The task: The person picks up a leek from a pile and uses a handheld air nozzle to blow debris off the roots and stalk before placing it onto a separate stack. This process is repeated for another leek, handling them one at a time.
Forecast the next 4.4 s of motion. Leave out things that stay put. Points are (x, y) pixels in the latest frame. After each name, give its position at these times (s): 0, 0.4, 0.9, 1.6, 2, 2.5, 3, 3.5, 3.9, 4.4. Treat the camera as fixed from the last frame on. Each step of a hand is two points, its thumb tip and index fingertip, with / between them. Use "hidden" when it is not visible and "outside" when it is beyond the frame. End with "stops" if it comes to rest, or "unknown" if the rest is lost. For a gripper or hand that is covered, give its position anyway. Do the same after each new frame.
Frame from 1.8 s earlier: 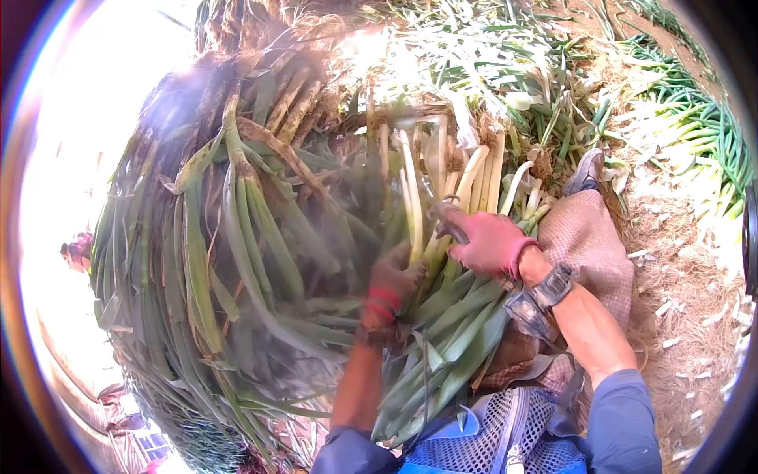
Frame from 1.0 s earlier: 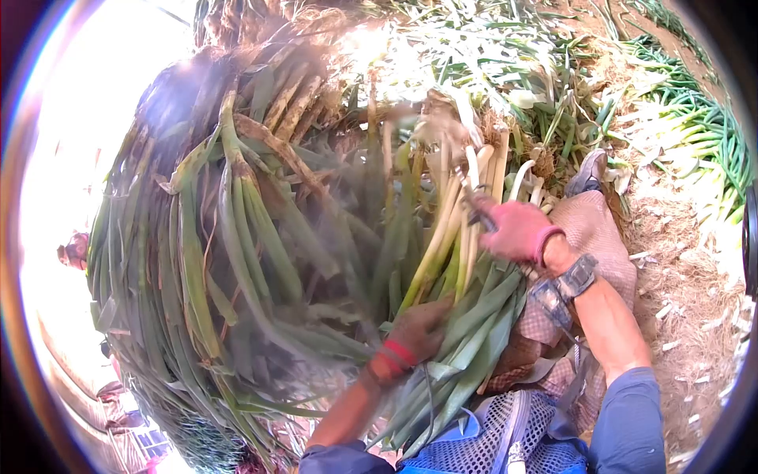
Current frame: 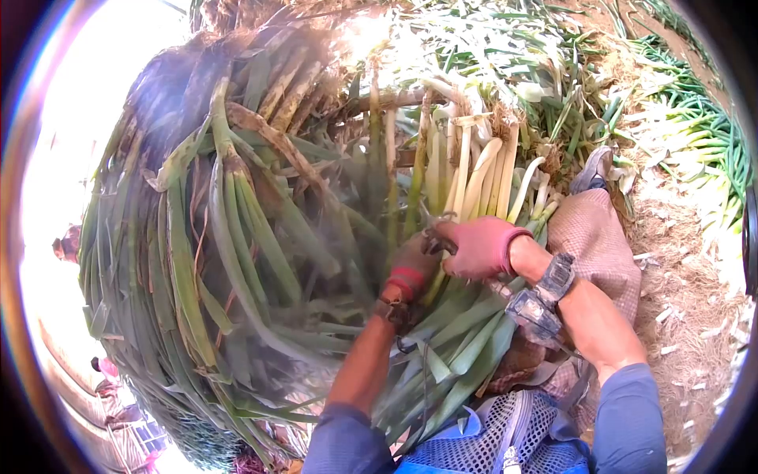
handheld air nozzle: (439, 236) (435, 235) (437, 165) (449, 153) (457, 235) (432, 263) (421, 213) (423, 221) (413, 170) (419, 195)
yellow-green leek: (417, 184) (414, 187) (417, 176) (418, 167) (442, 181) (435, 166) stops
left hand: (441, 247)/(439, 233) (439, 244)/(440, 231) (414, 220)/(406, 205) (417, 220)/(406, 199) (431, 226)/(427, 218) (388, 240)/(389, 232) (397, 240)/(389, 230) (400, 241)/(387, 226) stops
right hand: (455, 265)/(445, 232) (450, 255)/(439, 225) (446, 184)/(442, 156) (454, 170)/(451, 145) (475, 262)/(461, 220) (455, 278)/(434, 245) (438, 237)/(428, 209) (436, 237)/(425, 211) (425, 189)/(420, 168) (437, 214)/(424, 188)

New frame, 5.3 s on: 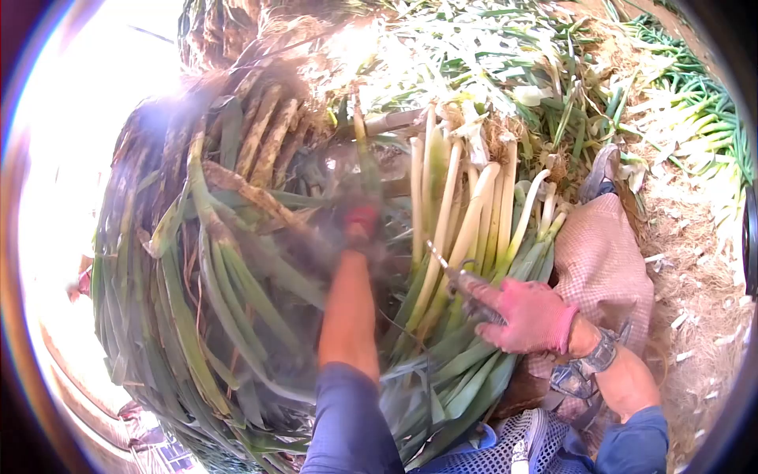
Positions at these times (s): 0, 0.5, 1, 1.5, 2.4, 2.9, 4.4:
handheld air nozzle: (467, 293) (442, 277) (424, 280) (406, 211) (429, 253) (442, 335) (443, 274)
leek with brownish skin: (367, 166) (387, 209) (387, 221) (389, 226) (401, 249) (394, 256) (407, 296)
left hand: (374, 190)/(363, 180) (402, 256)/(396, 238) (404, 268)/(396, 248) (410, 277)/(399, 257) (415, 288)/(406, 263) (405, 282)/(392, 258) (412, 306)/(408, 281)
right hand: (484, 323)/(475, 272) (460, 310)/(450, 266) (440, 303)/(425, 264) (422, 232)/(412, 204) (443, 280)/(435, 245) (455, 366)/(445, 317) (451, 303)/(446, 254)

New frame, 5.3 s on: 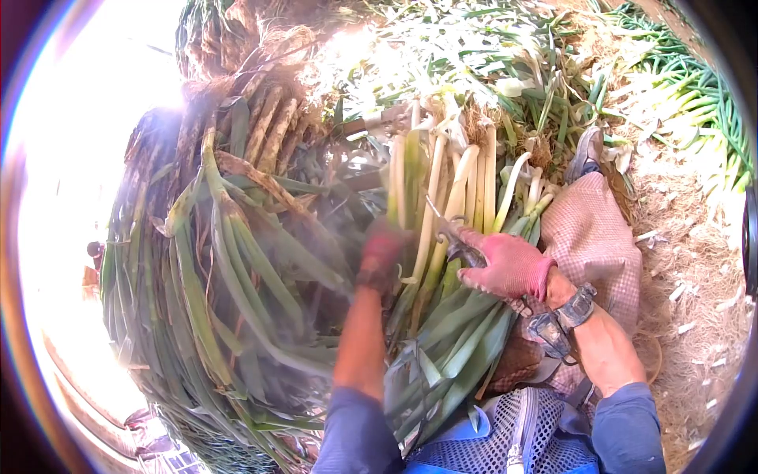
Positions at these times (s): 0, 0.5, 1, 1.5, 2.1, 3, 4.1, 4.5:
handheld air nozzle: (459, 245) (451, 253) (467, 253) (463, 257) (473, 257) (512, 248) (656, 287) hidden
left hand: (414, 231)/(401, 222) (411, 258)/(401, 239) (400, 217)/(393, 216) (403, 200)/(397, 197) (393, 214)/(396, 213) (436, 229)/(417, 215) (447, 245)/(421, 228) (452, 250)/(433, 230)
right hand: (466, 268)/(462, 223) (462, 278)/(454, 231) (476, 281)/(471, 232) (473, 284)/(468, 236) (482, 285)/(476, 234) (514, 278)/(513, 227) (647, 303)/(662, 266) (642, 273)/(649, 249)

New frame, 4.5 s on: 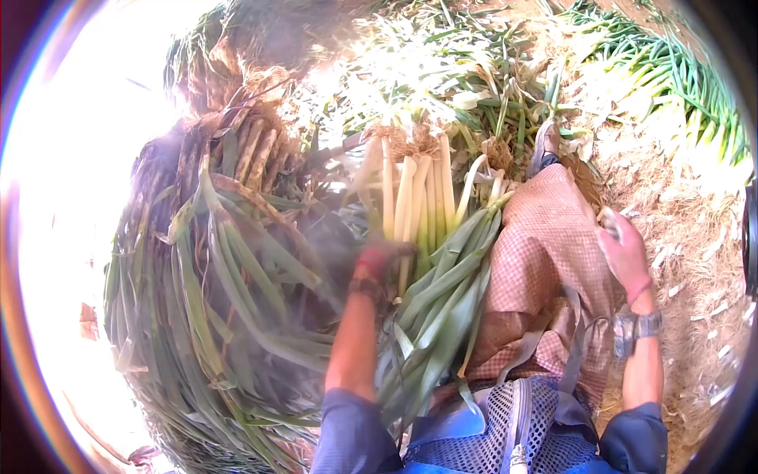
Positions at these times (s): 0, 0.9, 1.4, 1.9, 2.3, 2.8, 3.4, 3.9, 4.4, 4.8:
bunch of leeks with bushy roots: (403, 225) (390, 240) (393, 292) (399, 271) (382, 244) (418, 256) (350, 302) (367, 301) (342, 289) (367, 285)
loose leek leaves: hidden hidden hidden hidden hidden hidden (539, 119) (516, 141) (530, 262) outside
left hand: (416, 244)/(400, 231) (402, 281)/(395, 260) (379, 259)/(374, 238) (411, 294)/(381, 249) (407, 254)/(376, 225) (433, 295)/(399, 253) (378, 339)/(373, 312) (393, 337)/(385, 312) (360, 311)/(360, 286) (385, 316)/(379, 280)
right hand: (598, 230)/(603, 209) (397, 228)/(385, 218) (403, 254)/(382, 236) (412, 226)/(398, 210) (411, 228)/(365, 201) (468, 88)/(448, 79) (445, 190)/(443, 172) (528, 77)/(533, 86) (554, 239)/(549, 223) (416, 228)/(429, 190)

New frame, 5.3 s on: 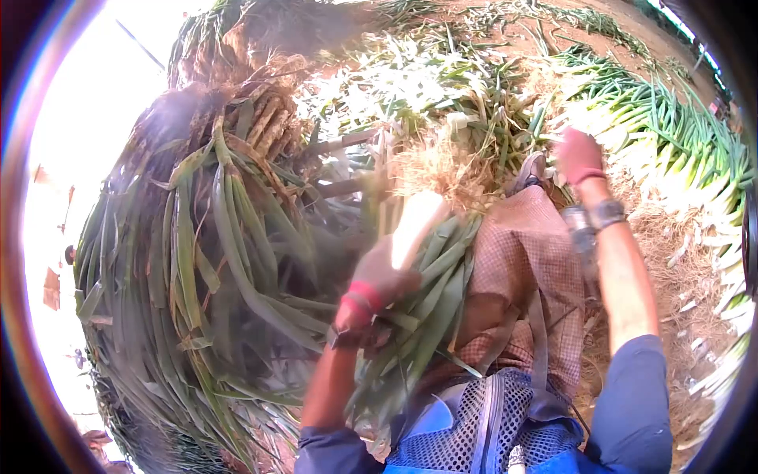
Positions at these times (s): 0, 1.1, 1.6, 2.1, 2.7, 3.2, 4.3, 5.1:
bunch of leeks with bushy roots: (411, 231) (440, 271) (593, 36) hidden hidden hidden hidden hidden
thick white leek: hidden hidden hidden hidden hidden (739, 241) (570, 188) hidden
left hand: (422, 274)/(407, 242) (473, 279)/(464, 253) (506, 265)/(493, 233) (506, 241)/(491, 211) (463, 229)/(448, 207) (487, 183)/(492, 160) (662, 268)/(656, 267) (475, 193)/(475, 198)
right hand: (562, 146)/(562, 145) (443, 258)/(459, 234) (690, 68)/(697, 81) unknown

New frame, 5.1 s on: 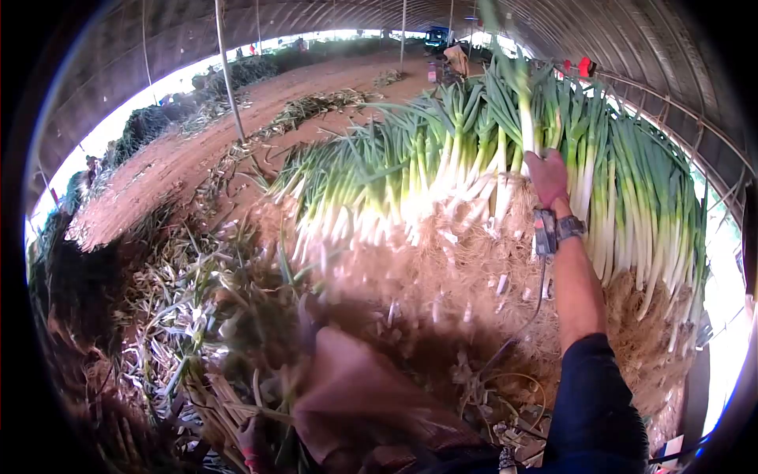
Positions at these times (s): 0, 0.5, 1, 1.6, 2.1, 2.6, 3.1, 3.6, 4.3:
thick white leek: (527, 124) (530, 144) (530, 144) hidden hidden hidden hidden hidden hidden
bunch of peeled leeks: hidden hidden hidden (274, 411) (274, 411) (276, 406) (279, 406) (266, 396) (236, 401)
left hand: (255, 410)/(259, 413) (268, 416)/(262, 414) (290, 423)/(266, 419) (288, 422)/(263, 418) (283, 426)/(259, 422) (284, 428)/(264, 425) (284, 430)/(270, 426) (272, 425)/(263, 424) (235, 428)/(241, 429)
right hand: (525, 152)/(534, 150) (401, 325)/(407, 327) (327, 386)/(332, 382) (277, 403)/(280, 400) (284, 399)/(288, 398) (277, 399)/(295, 402) (283, 399)/(291, 405) (271, 387)/(270, 394) (253, 413)/(249, 412)

